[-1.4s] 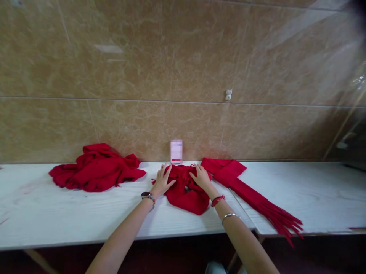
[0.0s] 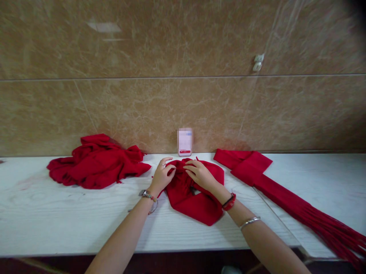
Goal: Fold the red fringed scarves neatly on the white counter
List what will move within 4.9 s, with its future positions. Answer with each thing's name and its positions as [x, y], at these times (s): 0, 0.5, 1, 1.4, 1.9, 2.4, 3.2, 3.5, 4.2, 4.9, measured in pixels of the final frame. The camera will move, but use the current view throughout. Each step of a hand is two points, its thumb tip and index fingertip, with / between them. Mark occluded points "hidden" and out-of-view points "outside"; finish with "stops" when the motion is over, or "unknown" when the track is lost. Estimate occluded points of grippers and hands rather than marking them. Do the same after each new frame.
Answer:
red fringed scarf: [192, 189] [192, 193] [192, 193] [195, 179] [193, 190] [188, 179] [184, 184] [184, 185] [188, 187] [184, 187]
left hand: [174, 170]/[176, 169] [176, 168]/[177, 168] [180, 169]/[181, 166] [164, 163]/[164, 155] [177, 168]/[173, 160] [154, 162]/[155, 151] [168, 167]/[164, 163] [170, 170]/[170, 166] [167, 163]/[168, 166] [167, 177]/[164, 181]
right hand: [186, 170]/[181, 169] [186, 170]/[181, 168] [186, 168]/[184, 169] [208, 150]/[206, 153] [190, 162]/[190, 166] [218, 147]/[217, 152] [196, 165]/[197, 163] [191, 171]/[191, 169] [206, 161]/[203, 157] [215, 171]/[216, 173]

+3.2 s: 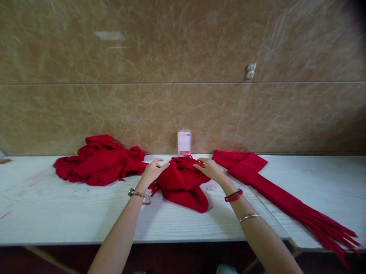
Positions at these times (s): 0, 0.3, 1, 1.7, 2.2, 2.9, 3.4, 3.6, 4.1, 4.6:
left hand: [168, 165]/[164, 161] [170, 167]/[170, 164] [167, 161]/[168, 164] [167, 174]/[164, 178] [182, 175]/[184, 169] [166, 169]/[170, 159] [172, 166]/[175, 162] [174, 167]/[175, 166] [156, 158]/[157, 159] [166, 160]/[165, 163]
right hand: [195, 164]/[195, 162] [190, 169]/[189, 167] [203, 160]/[201, 156] [212, 170]/[213, 172] [199, 173]/[204, 173] [202, 170]/[202, 166] [199, 159]/[198, 160] [195, 160]/[197, 155] [211, 152]/[208, 154] [199, 160]/[197, 154]

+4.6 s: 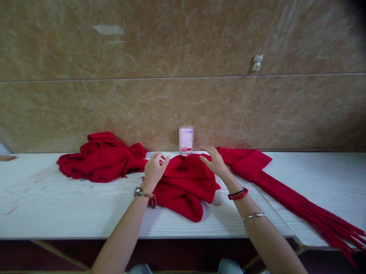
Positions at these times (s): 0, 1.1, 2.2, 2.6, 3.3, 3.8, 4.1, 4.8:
red fringed scarf: [184, 183] [183, 185] [183, 187] [183, 175] [183, 185] stops
left hand: [168, 157]/[167, 160] [169, 160]/[170, 161] [177, 169]/[178, 170] [151, 152]/[151, 151] [171, 165]/[175, 162] [175, 167]/[174, 172] [175, 170]/[175, 162] [171, 164]/[178, 162]
right hand: [201, 157]/[199, 150] [196, 157]/[193, 158] [188, 167]/[189, 162] [215, 147]/[213, 153] [200, 165]/[196, 163] [191, 168]/[193, 175] [193, 167]/[189, 160] [201, 162]/[196, 159]

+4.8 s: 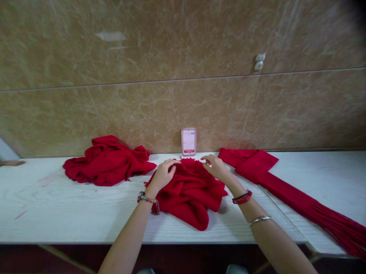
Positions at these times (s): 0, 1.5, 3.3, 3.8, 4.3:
red fringed scarf: [186, 190] [184, 184] [189, 161] [183, 132] [190, 148]
left hand: [174, 167]/[181, 164] [154, 154]/[154, 155] [146, 138]/[143, 138] [113, 80]/[114, 85] [124, 116]/[125, 120]
right hand: [205, 164]/[199, 161] [208, 166]/[211, 165] [247, 102]/[244, 105] [304, 51]/[293, 64] unknown

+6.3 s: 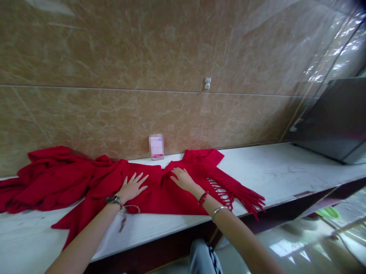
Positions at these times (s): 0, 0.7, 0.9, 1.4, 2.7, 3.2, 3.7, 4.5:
red fringed scarf: [152, 190] [149, 190] [133, 184] [135, 185] [135, 185] [151, 189] [156, 187] [156, 187]
heap of red scarves: [51, 181] [51, 181] [51, 181] [51, 181] [51, 181] [51, 181] [26, 186] [27, 183]
folded red fringed scarf: [217, 173] [217, 173] [219, 170] [224, 165] [233, 170] stops
left hand: [145, 183]/[148, 174] [136, 177]/[140, 169] [170, 170]/[170, 161] [206, 166]/[201, 159] [197, 159]/[194, 152] [135, 192]/[136, 180] [66, 199]/[51, 184] [27, 196]/[15, 185]
right hand: [171, 179]/[170, 174] [173, 175]/[173, 167] [198, 168]/[199, 160] [216, 174]/[216, 166] [210, 168]/[209, 158] [173, 189]/[171, 180] [61, 189]/[71, 167] [23, 195]/[34, 179]

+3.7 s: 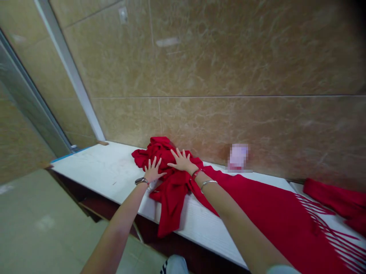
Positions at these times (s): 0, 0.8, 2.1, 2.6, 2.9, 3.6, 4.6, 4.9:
red fringed scarf: [240, 199] [240, 199] [216, 196] [226, 193] [228, 195] [223, 192] [230, 194] [225, 194]
heap of red scarves: [159, 156] [150, 152] stops
left hand: [166, 171]/[160, 158] [146, 160]/[143, 151] [183, 183]/[180, 169] [162, 184]/[176, 179] [174, 193]/[186, 183] [195, 193]/[197, 187] [189, 189]/[194, 182] [188, 191]/[192, 181]
right hand: [169, 164]/[173, 151] [147, 159]/[151, 150] [208, 185]/[208, 173] [272, 220]/[265, 207] [263, 228]/[255, 208] [271, 223]/[263, 216] [303, 244]/[280, 224] [331, 234]/[309, 218]

